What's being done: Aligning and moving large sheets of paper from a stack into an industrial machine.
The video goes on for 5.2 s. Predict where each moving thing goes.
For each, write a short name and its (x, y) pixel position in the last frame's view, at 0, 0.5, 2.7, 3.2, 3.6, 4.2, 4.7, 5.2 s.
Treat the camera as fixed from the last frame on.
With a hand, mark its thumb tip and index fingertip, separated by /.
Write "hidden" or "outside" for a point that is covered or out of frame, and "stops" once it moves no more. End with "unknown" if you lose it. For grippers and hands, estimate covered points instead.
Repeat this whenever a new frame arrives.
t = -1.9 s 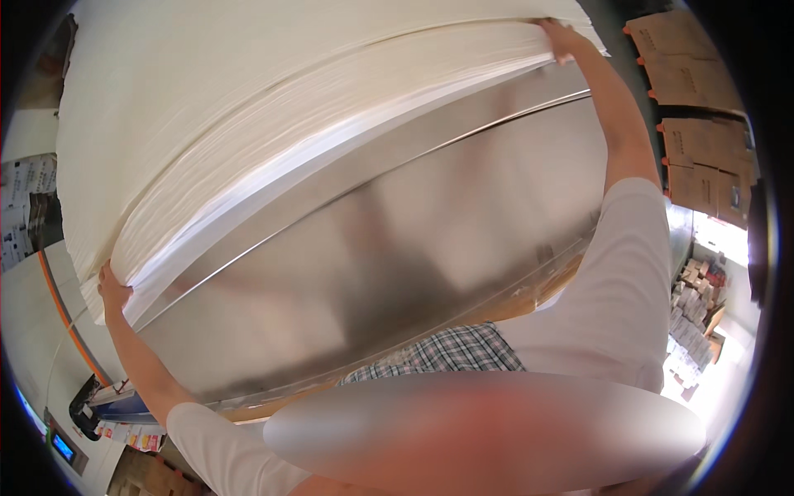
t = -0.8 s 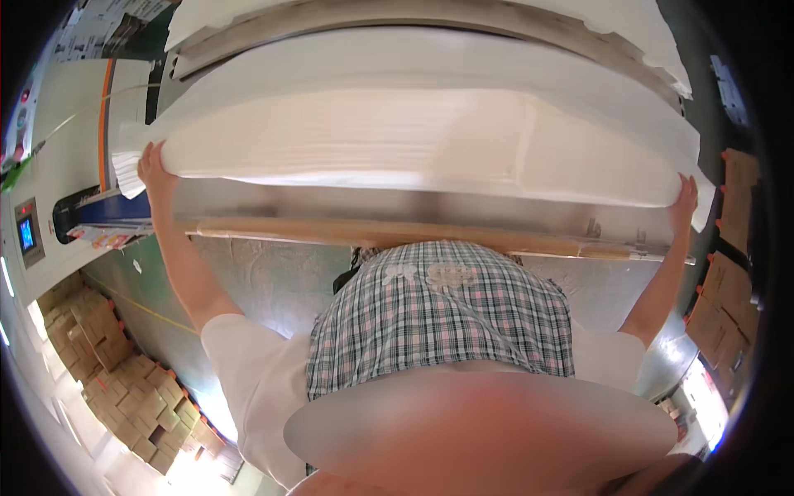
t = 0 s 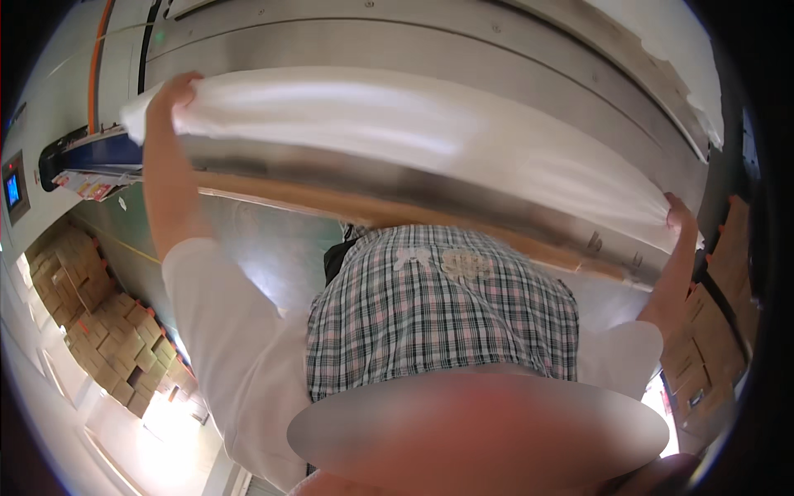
long bundle of white paper sheets: (428, 122) (440, 100) (408, 108) (451, 119) (462, 118) (382, 138) (240, 155) (124, 174)
left hand: (183, 106)/(200, 83) (299, 101)/(310, 80) (172, 107)/(168, 108) (194, 98)/(189, 94) (213, 87)/(205, 86) (186, 142)/(184, 123) (209, 136)/(200, 128) (230, 161)/(219, 146)
right hand: (672, 225)/(666, 199) (649, 172)/(655, 150) (590, 170)/(586, 147) (641, 201)/(642, 196) (670, 165)/(677, 165) (610, 166)/(605, 149) (423, 139)/(421, 121) (260, 123)/(264, 109)

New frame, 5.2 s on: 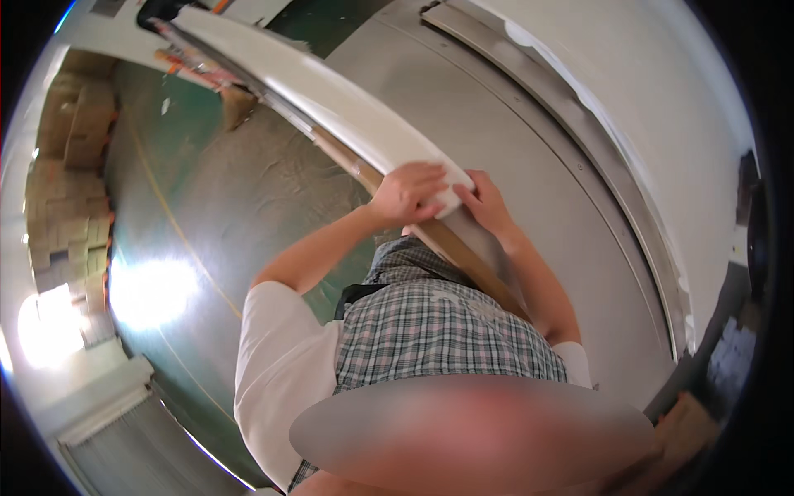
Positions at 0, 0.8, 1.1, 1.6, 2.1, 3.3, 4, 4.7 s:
long bundle of white paper sheets: (325, 99) outside outside outside outside hidden hidden hidden
long bundle of white paper sheets: hidden hidden hidden hidden (609, 114) (631, 170) (632, 200) (626, 215)
left hand: (439, 198)/(444, 180) outside outside outside (531, 74)/(549, 49) (454, 42)/(475, 18) (448, 35)/(468, 16) (428, 18)/outside
right hand: (466, 187)/(469, 177) (561, 190)/(561, 196) (559, 191)/(559, 196) (561, 191)/(561, 198) (567, 166)/(568, 171) (671, 284)/(685, 262) (678, 333)/(692, 317) (672, 384)/(689, 376)

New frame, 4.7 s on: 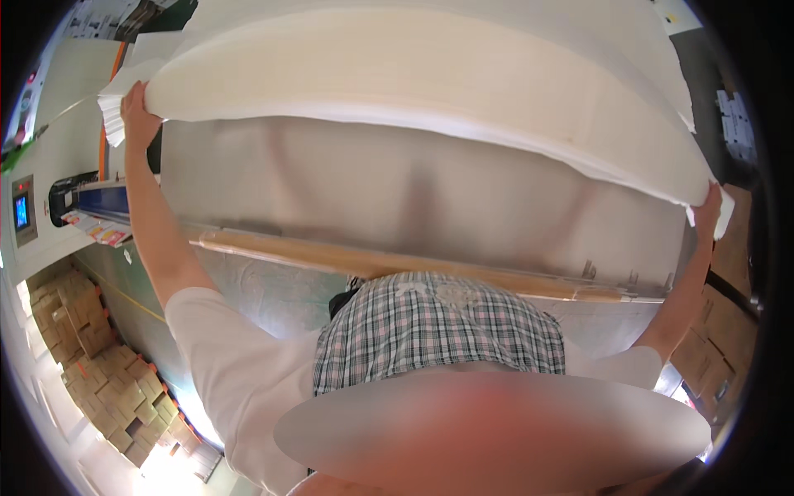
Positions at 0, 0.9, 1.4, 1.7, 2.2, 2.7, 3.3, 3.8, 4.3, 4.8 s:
long bundle of white paper sheets: (428, 72) (409, 197) (419, 160) (405, 140) (363, 134) (325, 131) (339, 140) (384, 170) (401, 155) (435, 161)
left hand: (162, 104)/(147, 80) (189, 190)/(200, 166) (208, 142)/(211, 130) (298, 183)/(302, 174) (214, 158)/(206, 146) (184, 143)/(181, 133) (198, 125)/(196, 125) (185, 168)/(185, 176) (215, 158)/(210, 158) (224, 158)/(215, 154)
right hand: (696, 197)/(710, 177) (659, 248)/(649, 221) (654, 197)/(647, 182) (515, 145)/(514, 128) (376, 171)/(367, 169) (329, 170)/(319, 166) (373, 177)/(362, 167) (552, 202)/(544, 185) (542, 187)/(537, 171) (663, 204)/(668, 195)

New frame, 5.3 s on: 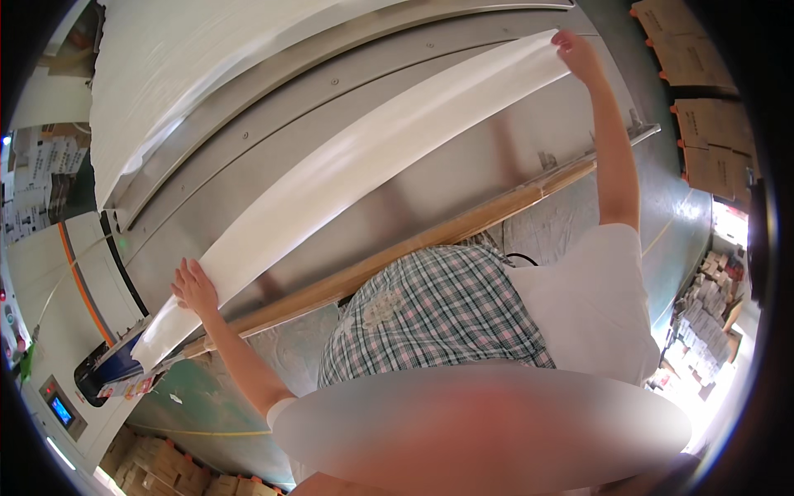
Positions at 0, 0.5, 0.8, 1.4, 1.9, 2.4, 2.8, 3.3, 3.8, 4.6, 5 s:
long bundle of white paper sheets: (347, 167) (348, 168) (346, 166) (337, 208) (254, 263) (174, 323) (82, 366) (82, 366) (82, 366) (82, 366) hidden
long bundle of white paper sheets: hidden hidden hidden hidden hidden hidden hidden hidden hidden (208, 84) (235, 72)
left hand: (193, 263)/(181, 260) (195, 259)/(184, 258) (195, 260)/(185, 258) (185, 308)/(169, 307) (197, 303)/(184, 301) (228, 317)/(216, 308) (147, 251)/(141, 245) (96, 189)/(100, 184) (102, 187)/(109, 180) (161, 164)/(143, 134) (148, 186)/(127, 158)
right hand: (562, 48)/(559, 40) (555, 73)/(551, 66) (544, 44)/(545, 41) (503, 99)/(496, 87) (351, 207)/(352, 190) (237, 249)/(242, 240) (258, 150)/(265, 148) (262, 156)/(268, 156) (261, 156)/(267, 155) (171, 141)/(169, 135) (205, 62)/(222, 46)

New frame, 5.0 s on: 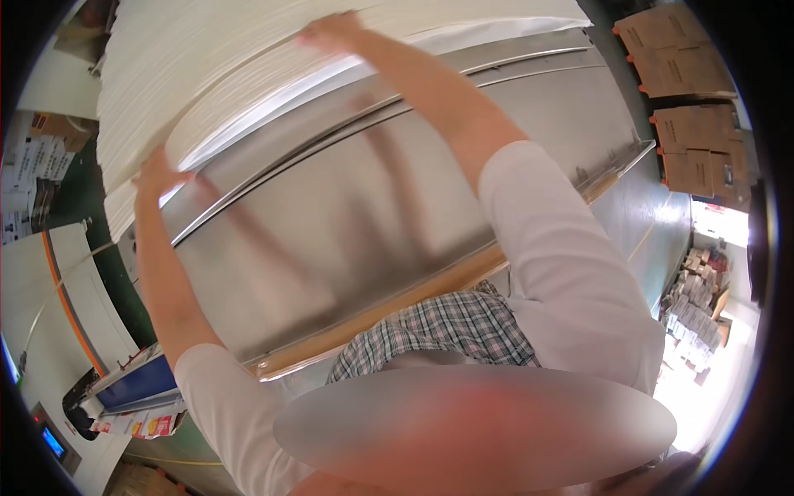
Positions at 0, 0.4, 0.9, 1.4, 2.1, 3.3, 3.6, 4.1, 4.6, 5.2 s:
long bundle of white paper sheets: (316, 64) (349, 50) (392, 49) (430, 57) (467, 221) (416, 172) (390, 184) (331, 210) (309, 229) (318, 224)
left hand: (190, 175)/(164, 139) (159, 220)/(135, 180) (148, 242)/(126, 210) (128, 224)/(103, 207) (237, 338)/(218, 321) (330, 254)/(329, 239) (346, 258)/(332, 238) (176, 295)/(161, 293) (189, 301)/(181, 297) (210, 302)/(205, 299)
right hand: (298, 44)/(309, 34) (503, 32)/outside (568, 34)/(551, 6) (606, 32)/(603, 12) (609, 148)/(606, 131) (531, 106)/(527, 95) (371, 201)/(360, 192) (339, 218)/(332, 217) (321, 236)/(312, 236) (310, 241)/(302, 241)

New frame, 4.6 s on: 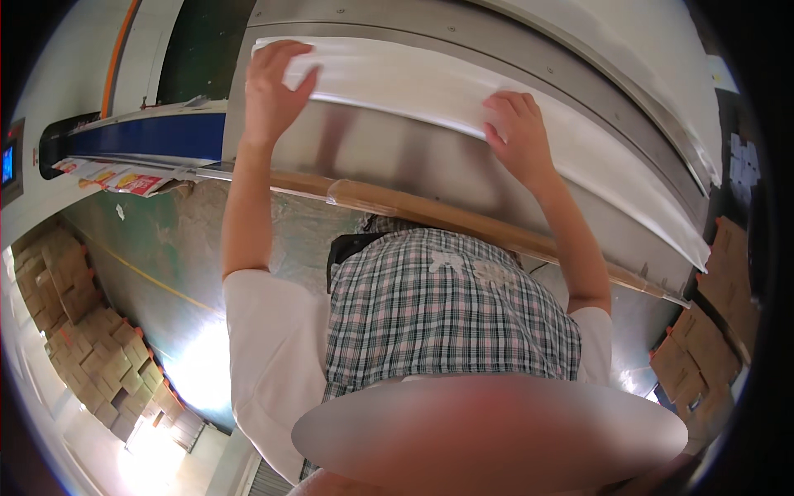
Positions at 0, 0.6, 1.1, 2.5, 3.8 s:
long bundle of white paper sheets: (496, 105) (495, 111) (554, 137) (590, 158) (466, 166)
left hand: (306, 65)/(305, 53) (322, 86)/(319, 79) (370, 46)/(355, 53) (394, 89)/(367, 80) (397, 157)/(378, 134)
right hand: (495, 120)/(494, 113) (479, 116)/(478, 108) (497, 139)/(501, 128) (688, 228)/(693, 225) (627, 220)/(617, 205)

